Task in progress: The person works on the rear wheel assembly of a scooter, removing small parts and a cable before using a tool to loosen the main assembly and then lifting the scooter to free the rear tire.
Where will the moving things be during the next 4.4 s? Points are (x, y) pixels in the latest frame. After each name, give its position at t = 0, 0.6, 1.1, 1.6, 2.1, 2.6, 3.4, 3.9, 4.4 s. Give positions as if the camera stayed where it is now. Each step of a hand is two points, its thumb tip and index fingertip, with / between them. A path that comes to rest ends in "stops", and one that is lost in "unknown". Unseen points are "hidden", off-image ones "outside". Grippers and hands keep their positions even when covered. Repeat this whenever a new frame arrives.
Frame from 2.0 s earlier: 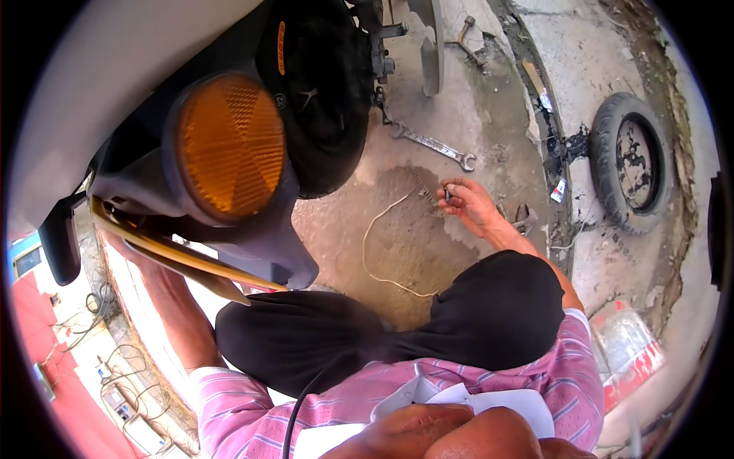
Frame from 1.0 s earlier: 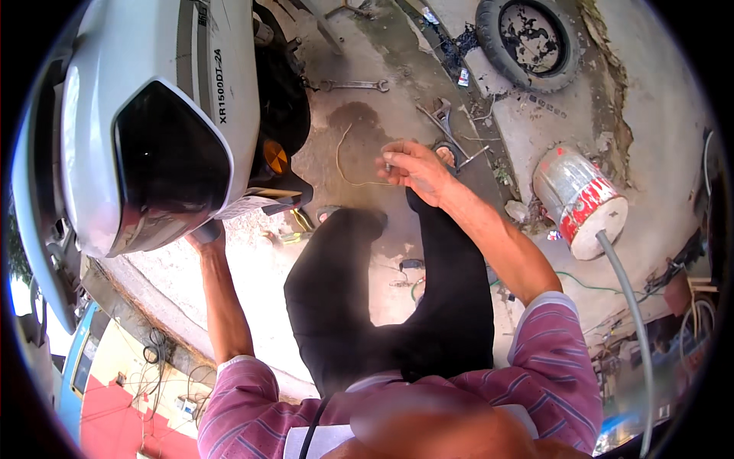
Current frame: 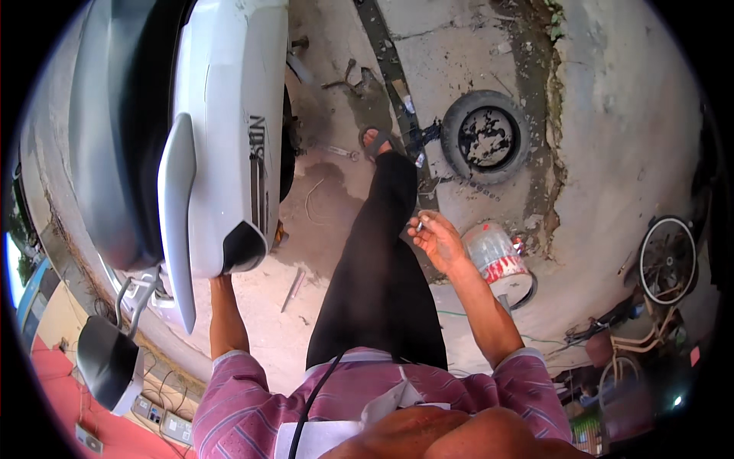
small metal bolt: (419, 226) (394, 93) hidden hidden hidden hidden hidden outside (342, 49)
left hand: (206, 243)/(214, 233) (327, 273)/(338, 273) (444, 266)/(452, 267) (540, 202)/(545, 205) (542, 183)/(549, 188) (489, 169)/(498, 171) (467, 141)/(475, 142) (395, 119)/(402, 122) (329, 106)/(313, 120)
right hand: (427, 220)/(421, 217) (404, 79)/(391, 79) outside outside outside unknown

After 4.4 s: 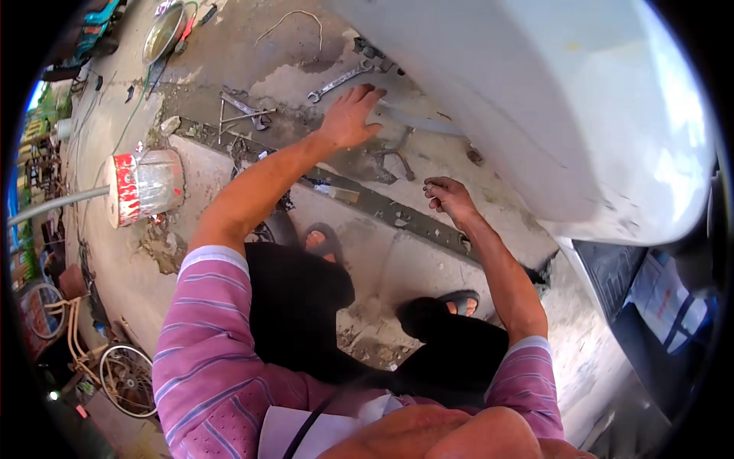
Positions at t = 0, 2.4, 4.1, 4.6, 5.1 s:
small metal bolt: (428, 187) (421, 111) hidden hidden hidden
gray scooter swingarm cover: (419, 122) (439, 125) hidden hidden (453, 121)
left hand: (376, 121)/(377, 92) (363, 66)/(366, 40) unknown
right hand: (431, 186)/(426, 183) (432, 112)/(422, 108) (445, 126)/(439, 114) (448, 114)/(447, 108) (446, 106)/(448, 97)

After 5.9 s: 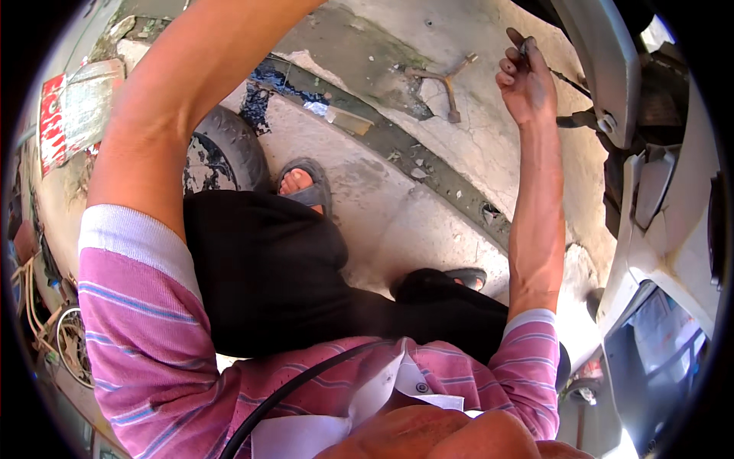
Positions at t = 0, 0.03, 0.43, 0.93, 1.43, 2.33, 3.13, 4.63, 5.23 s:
small metal bolt: (523, 48) (527, 50) (534, 36) hidden hidden hidden hidden hidden hidden
gray scooter swingarm cover: (602, 63) (605, 66) (612, 48) stops
left hand: outside outside outside outside outside (363, 3)/(357, 7) (361, 7)/(354, 11) outside/(380, 4) (390, 13)/(384, 16)
right hand: (535, 45)/(517, 35) (535, 46)/(516, 36) (540, 34)/(530, 30) outside outside outside outside (545, 14)/(549, 19) outside/(538, 6)

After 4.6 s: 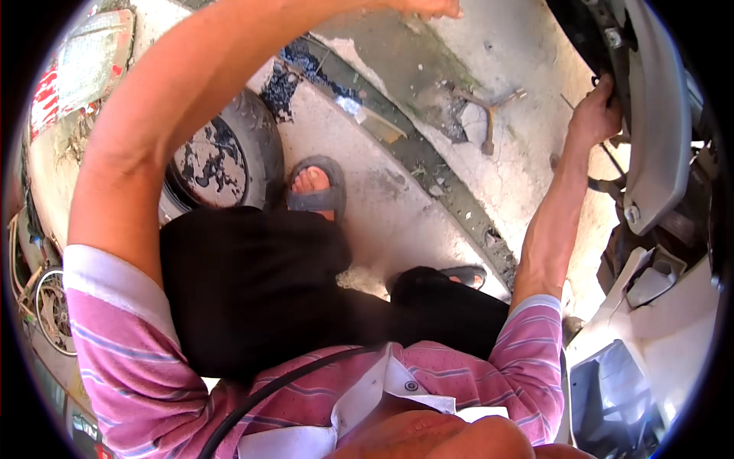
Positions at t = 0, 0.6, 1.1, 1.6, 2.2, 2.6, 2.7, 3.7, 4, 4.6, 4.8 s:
left hand: (453, 10)/(446, 12) (456, 28)/(446, 26) (452, 28)/(440, 30) (434, 23)/(423, 24) (432, 20)/(421, 23) (426, 21)/(416, 23) (425, 23)/(416, 25) (409, 22)/(400, 23) (406, 23)/(396, 28) (413, 23)/(404, 25) (417, 23)/(408, 23)
right hand: (606, 74)/(606, 78) (599, 55)/(599, 60) (602, 61)/(606, 51) (602, 69)/(617, 59) (570, 77)/(567, 65) (596, 61)/(598, 53) (606, 62)/(607, 57) (612, 49)/(611, 42) (612, 52)/(611, 43) (606, 51)/(615, 47) (601, 46)/(612, 46)

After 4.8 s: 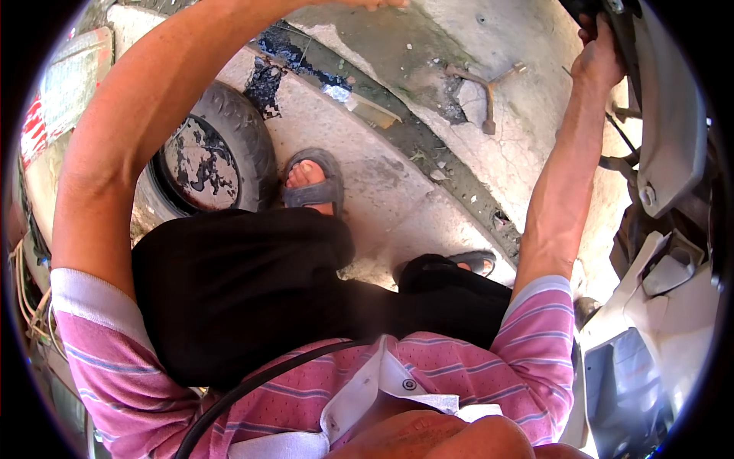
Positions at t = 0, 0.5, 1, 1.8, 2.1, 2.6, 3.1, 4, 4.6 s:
left hand: outside/(391, 0) (414, 2)/(399, 3) (408, 2)/(395, 2) (495, 28)/(483, 25) (499, 25)/(485, 27) (594, 3)/(587, 2) (593, 5)/(584, 4) stops
right hand: (600, 16)/(611, 16) (604, 18)/(597, 13) (600, 13)/(595, 12) (608, 36)/(607, 31) (598, 31)/(612, 21) (595, 23)/(603, 14) (606, 24)/(610, 13) (629, 36)/(615, 6) (627, 35)/(615, 4)

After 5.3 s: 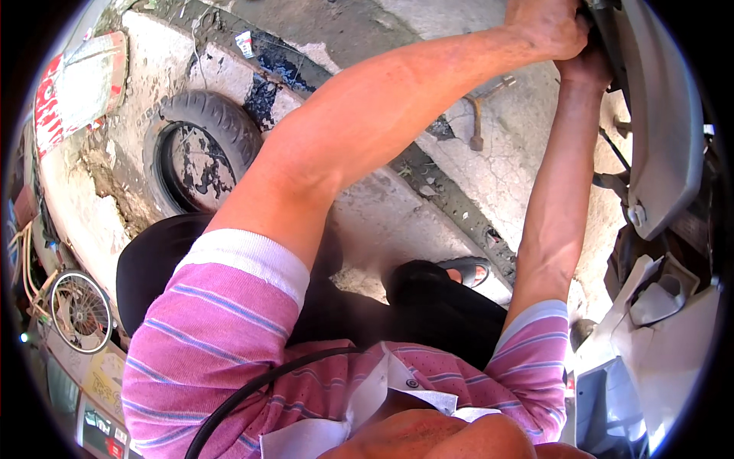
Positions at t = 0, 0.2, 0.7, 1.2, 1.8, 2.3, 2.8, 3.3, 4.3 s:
right hand: (624, 39)/(609, 5) (625, 40)/(609, 6) (623, 35)/(605, 2) (574, 41)/(562, 24) (598, 46)/(599, 38) (599, 42)/(597, 28) (601, 38)/(612, 26) (599, 35)/(617, 27) (610, 43)/(627, 38)

